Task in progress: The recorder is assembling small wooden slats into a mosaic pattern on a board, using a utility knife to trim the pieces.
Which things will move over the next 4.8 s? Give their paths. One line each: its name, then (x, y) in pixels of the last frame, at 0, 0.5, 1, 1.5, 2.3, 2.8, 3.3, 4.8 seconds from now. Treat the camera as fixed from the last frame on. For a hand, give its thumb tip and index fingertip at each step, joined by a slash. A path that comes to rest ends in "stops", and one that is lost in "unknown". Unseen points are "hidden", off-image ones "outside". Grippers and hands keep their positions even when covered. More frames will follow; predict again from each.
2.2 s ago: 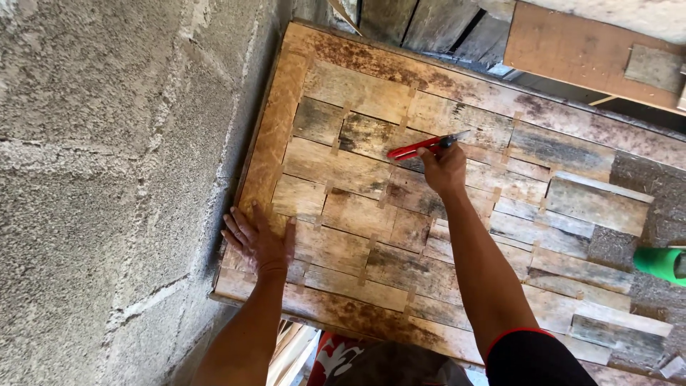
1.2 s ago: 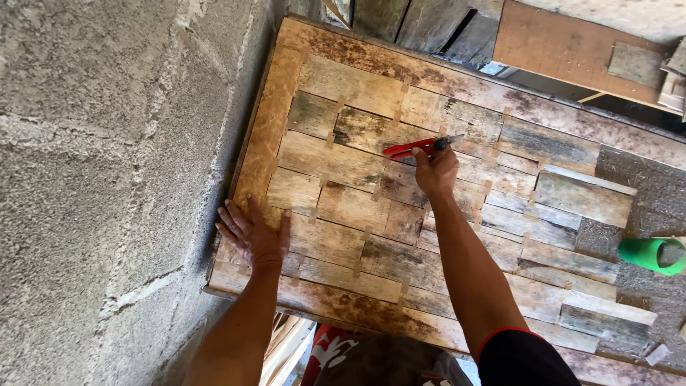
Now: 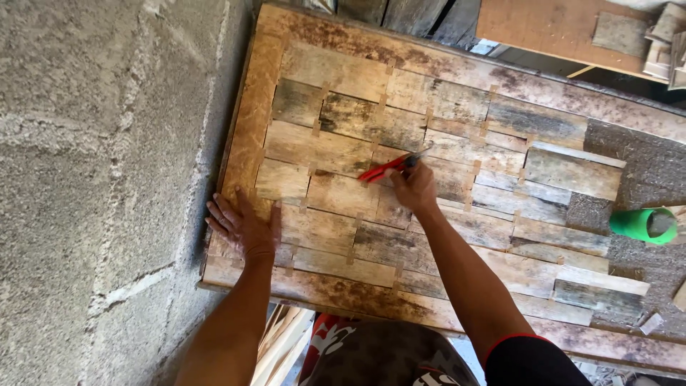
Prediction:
red utility knife: (393, 165) (466, 117) (461, 110) (529, 120) (456, 110) (461, 112) (454, 113) (455, 118)
right hand: (389, 171)/(394, 170) (466, 114)/(477, 118) (460, 110)/(472, 113) (526, 115)/(536, 122) (457, 110)/(467, 111) (457, 113)/(467, 115) (450, 110)/(463, 110) (453, 116)/(464, 117)

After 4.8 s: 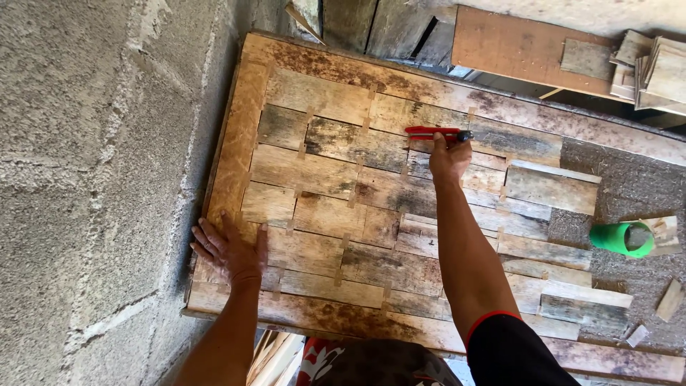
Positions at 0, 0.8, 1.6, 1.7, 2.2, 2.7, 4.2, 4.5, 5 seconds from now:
red utility knife: (439, 134) (442, 165) (438, 199) (434, 204) (424, 232) (379, 260) (438, 329) (465, 336) (533, 351)
left hand: (265, 225)/(220, 209) (265, 225)/(220, 209) (263, 224)/(217, 208) (264, 225)/(218, 210) (257, 219)/(204, 207) (251, 248)/(207, 220) (357, 352)/(342, 309) (349, 331)/(340, 298) (345, 293)/(302, 275)
right hand: (437, 132)/(448, 133) (436, 163)/(444, 164) (430, 202)/(438, 205) (436, 202)/(443, 204) (420, 234)/(429, 232) (377, 266)/(385, 263) (440, 332)/(438, 330) (469, 340)/(462, 336) (528, 365)/(529, 353)

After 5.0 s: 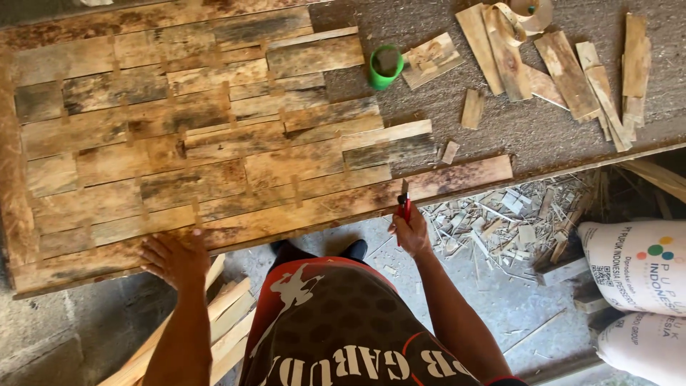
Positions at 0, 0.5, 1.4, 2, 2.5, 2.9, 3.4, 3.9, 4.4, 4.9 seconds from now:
red utility knife: (404, 204) (465, 177) (473, 117) (461, 111) (456, 126) (461, 123) (465, 129) stops
small grey wood scrap: (450, 152) (450, 152) (467, 124) (474, 118) (479, 113) stops
left hand: (194, 230)/(154, 233) (208, 231)/(160, 235) (392, 199)/(380, 171) (401, 202)/(391, 173) (395, 204)/(389, 181) (385, 211)/(386, 189) (386, 214)/(385, 192) (388, 216)/(384, 194) (387, 214)/(381, 194) (392, 206)/(381, 191)
right hand: (397, 215)/(394, 205) (455, 181)/(458, 177) (469, 122)/(477, 115) (460, 117)/(464, 99) (456, 132)/(462, 118) (462, 137)/(469, 118) (451, 175)/(452, 155) stops

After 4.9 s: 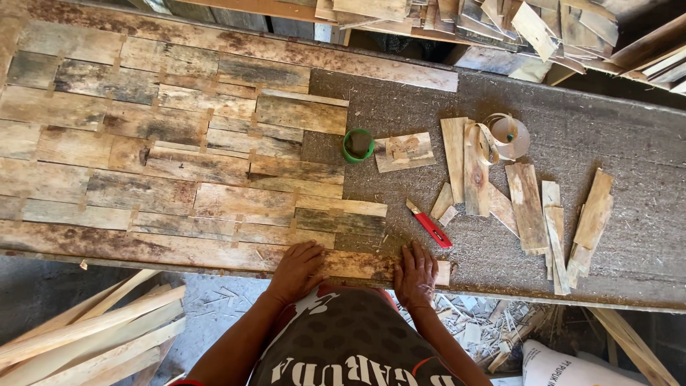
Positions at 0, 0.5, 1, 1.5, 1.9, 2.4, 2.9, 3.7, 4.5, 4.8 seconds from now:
wide brown mottled wooden slat: (526, 206) (526, 206) (526, 206) (526, 206) (526, 206) (526, 206) (526, 206) (557, 198) (589, 196) (591, 194)
left hand: (327, 277)/(323, 258) (333, 260)/(329, 248) (338, 249)/(333, 243) (338, 248)/(333, 244) (336, 248)/(331, 242) (336, 246)/(331, 241) (340, 234)/(336, 232) (346, 229)/(331, 231) (352, 232)/(329, 226) (353, 232)/(330, 226)
right hand: (398, 266)/(406, 245) (398, 267)/(407, 246) (400, 268)/(409, 247) (400, 267)/(409, 248) (400, 267)/(408, 247) (402, 263)/(409, 245) (507, 236)/(534, 229) (532, 234)/(567, 225) (539, 235)/(555, 229) (545, 235)/(555, 228)

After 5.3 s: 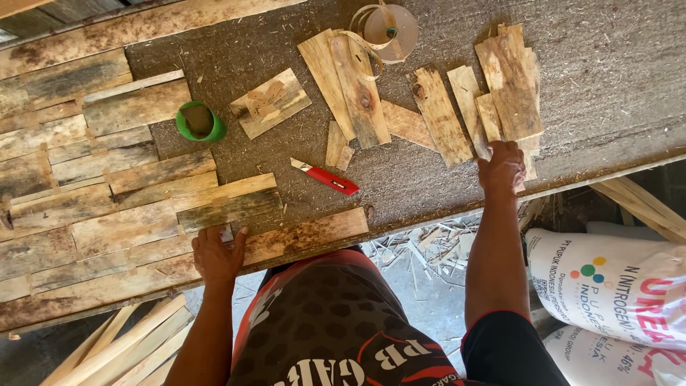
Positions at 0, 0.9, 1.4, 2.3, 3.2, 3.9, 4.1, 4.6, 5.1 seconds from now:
wide pale yellow wooden slat: (325, 83) (325, 83) (325, 83) (325, 83) (325, 83) (325, 83) (325, 83) (334, 98) (342, 122)
narrow tan wooden slat: (490, 118) (503, 85) (494, 89) (491, 101) stops
right hand: (475, 164)/(489, 149) (523, 131)/(522, 123) (501, 132)/(501, 125) (360, 151)/(385, 117) (377, 138)/(375, 125) (355, 152)/(379, 121) (350, 150)/(379, 124) (365, 145)/(367, 136) (408, 138)/(404, 132)

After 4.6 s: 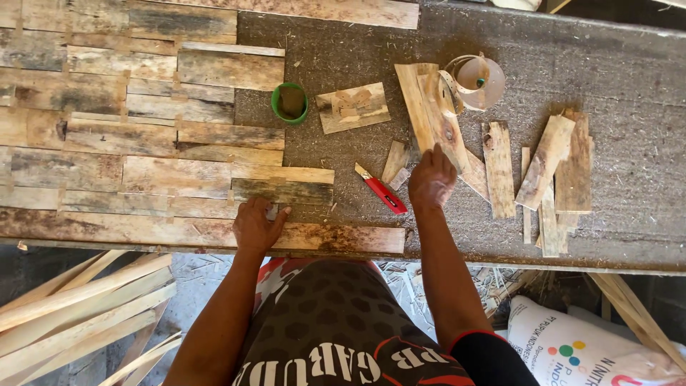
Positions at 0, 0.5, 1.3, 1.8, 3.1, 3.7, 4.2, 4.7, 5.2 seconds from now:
wide pale yellow wooden slat: (417, 108) (420, 132) (357, 148) (309, 126) (285, 21) (277, 22) (278, 24) (276, 23) (269, 19)
left hand: (288, 209)/(269, 208) (286, 209)/(267, 211) (284, 150)/(302, 158) (250, 117)/(260, 113) (260, 75)/(243, 50) (259, 72)/(246, 56) (257, 69)/(238, 48) stops
right hand: (425, 158)/(429, 151) (471, 164)/(468, 158) (429, 148)/(422, 145) (386, 142)/(385, 129) (348, 48)/(350, 46) (338, 46)/(340, 45) (338, 49)/(339, 49) (336, 46)/(341, 46) (329, 44)/(339, 25)

